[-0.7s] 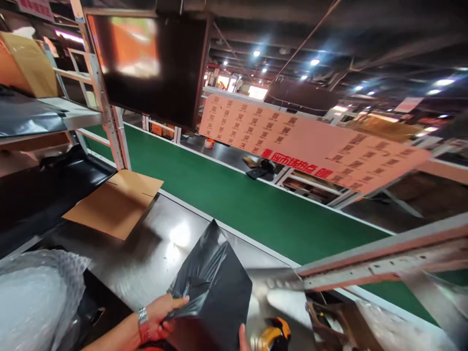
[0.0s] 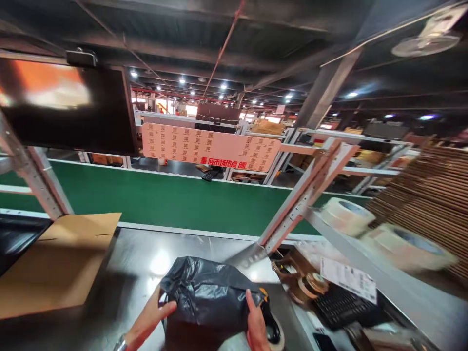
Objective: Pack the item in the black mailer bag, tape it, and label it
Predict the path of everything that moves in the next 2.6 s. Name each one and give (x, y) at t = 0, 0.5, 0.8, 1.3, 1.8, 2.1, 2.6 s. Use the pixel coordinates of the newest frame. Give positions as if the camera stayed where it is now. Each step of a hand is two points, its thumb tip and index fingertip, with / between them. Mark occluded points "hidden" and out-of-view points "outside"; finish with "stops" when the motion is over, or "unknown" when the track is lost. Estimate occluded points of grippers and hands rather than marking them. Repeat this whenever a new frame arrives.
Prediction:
black mailer bag package: (207, 302) (204, 300) (200, 303) (193, 301) (199, 306) stops
left hand: (176, 290)/(176, 281) (178, 286)/(185, 263) (177, 285)/(189, 268) (172, 269)/(170, 258) (176, 289)/(182, 265) (179, 294)/(184, 269) (206, 313)/(193, 275)

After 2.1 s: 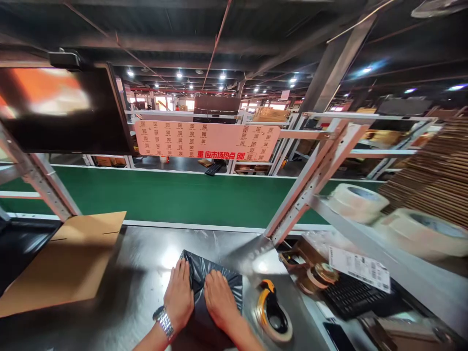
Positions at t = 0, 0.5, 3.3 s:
yellow tape dispenser with tape roll: (273, 313) (273, 313) (191, 277)
left hand: (184, 288)/(188, 264) (212, 306)/(197, 269) unknown
right hand: (209, 284)/(205, 283) (219, 270)/(210, 263) (191, 278)/(191, 260)

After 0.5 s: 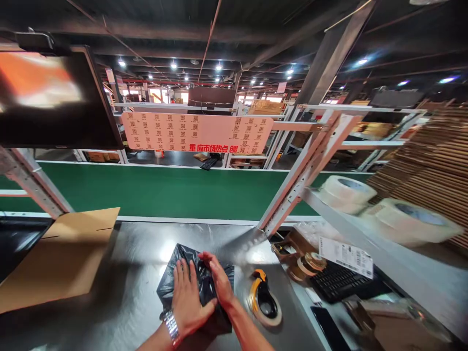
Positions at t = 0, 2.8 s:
yellow tape dispenser with tape roll: (263, 300) (182, 271)
right hand: (211, 263)/(203, 256) (182, 272)/(183, 254)

